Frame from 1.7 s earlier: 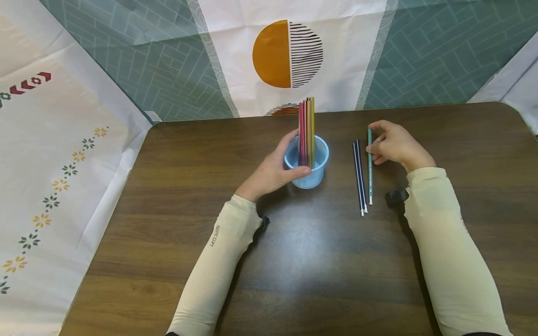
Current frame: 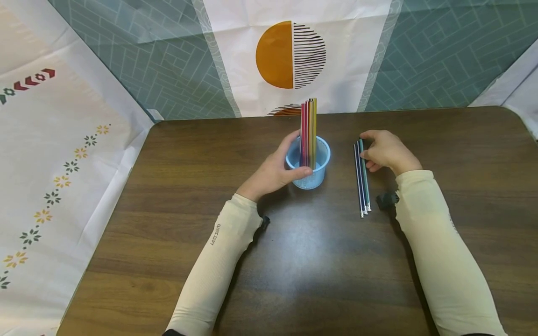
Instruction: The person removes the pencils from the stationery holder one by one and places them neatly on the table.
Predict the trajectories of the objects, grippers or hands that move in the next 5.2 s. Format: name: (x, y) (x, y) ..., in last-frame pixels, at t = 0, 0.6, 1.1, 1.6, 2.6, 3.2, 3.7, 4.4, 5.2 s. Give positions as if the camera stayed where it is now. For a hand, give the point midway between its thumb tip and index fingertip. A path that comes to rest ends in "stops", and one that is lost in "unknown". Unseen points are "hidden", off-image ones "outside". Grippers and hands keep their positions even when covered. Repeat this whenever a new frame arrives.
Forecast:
yellow pencil: (314, 135) (314, 135) (314, 135) (314, 135) (314, 134) (318, 135) (329, 132) stops
right hand: (360, 146) (361, 144) (360, 147) (360, 147) (312, 131) (317, 134) (327, 132) (337, 127) (330, 129)

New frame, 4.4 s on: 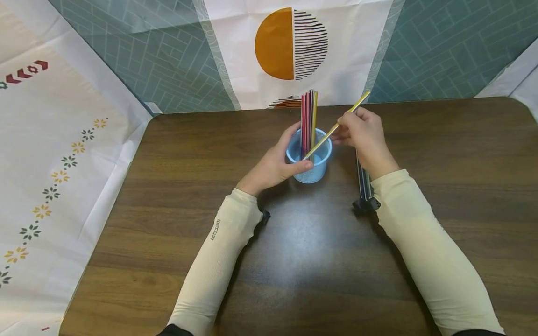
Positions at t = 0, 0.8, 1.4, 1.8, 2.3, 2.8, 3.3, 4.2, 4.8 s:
yellow pencil: (335, 128) (332, 127) (334, 125) (353, 112) (377, 105) (387, 110) (388, 132) (376, 163) (374, 165)
right hand: (339, 120) (332, 122) (338, 118) (358, 104) (383, 90) (402, 84) (391, 99) (372, 136) (369, 138)

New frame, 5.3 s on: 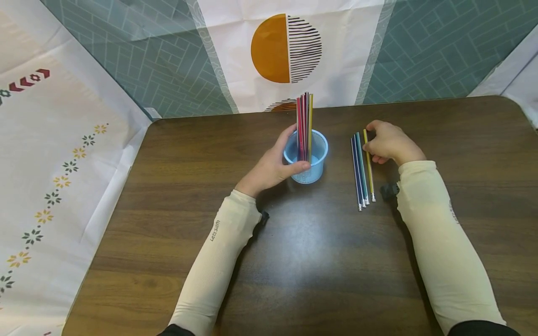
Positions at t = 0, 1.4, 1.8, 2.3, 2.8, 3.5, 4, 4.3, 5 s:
yellow pencil: (310, 131) (310, 131) (310, 131) (310, 131) (315, 131) (327, 126) stops
right hand: (364, 138) (345, 121) (309, 127) (306, 130) (311, 129) (322, 123) (324, 120) (328, 111) (337, 101)

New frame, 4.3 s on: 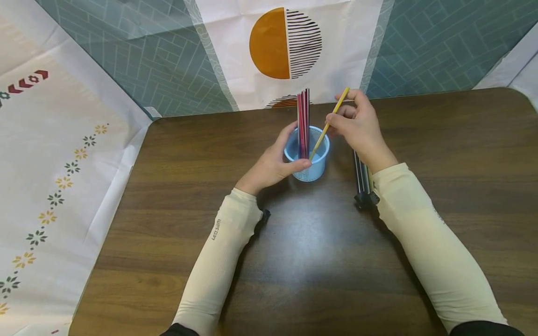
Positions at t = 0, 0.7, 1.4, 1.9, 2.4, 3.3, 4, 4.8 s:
yellow pencil: (328, 126) (329, 124) (329, 126) (342, 115) (363, 107) (367, 112) (364, 117) (389, 128)
right hand: (328, 107) (338, 96) (345, 100) (361, 90) (386, 79) (383, 87) (381, 93) (391, 95)

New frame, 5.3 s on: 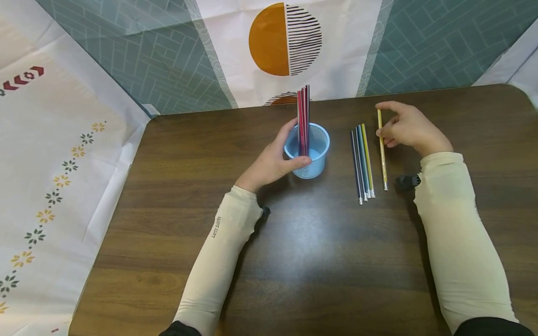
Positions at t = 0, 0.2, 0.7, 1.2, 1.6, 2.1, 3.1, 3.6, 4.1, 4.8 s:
yellow pencil: (382, 149) (377, 155) (371, 159) (372, 161) (370, 161) (368, 161) (366, 159) (365, 160) (366, 146) (366, 146)
right hand: (375, 118) (372, 124) (369, 129) (368, 131) (368, 131) (371, 131) (369, 130) (368, 131) (357, 120) (300, 121)

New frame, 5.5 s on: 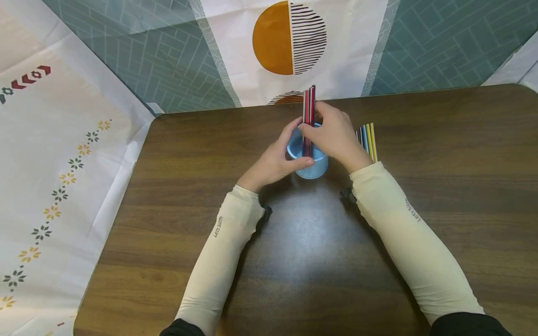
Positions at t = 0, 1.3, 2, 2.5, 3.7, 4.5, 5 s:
red pencil: (306, 126) (325, 126) (331, 123) (339, 113) (334, 122) (343, 115) (339, 115)
right hand: (303, 121) (324, 124) (329, 118) (337, 106) (336, 112) (350, 98) (350, 93)

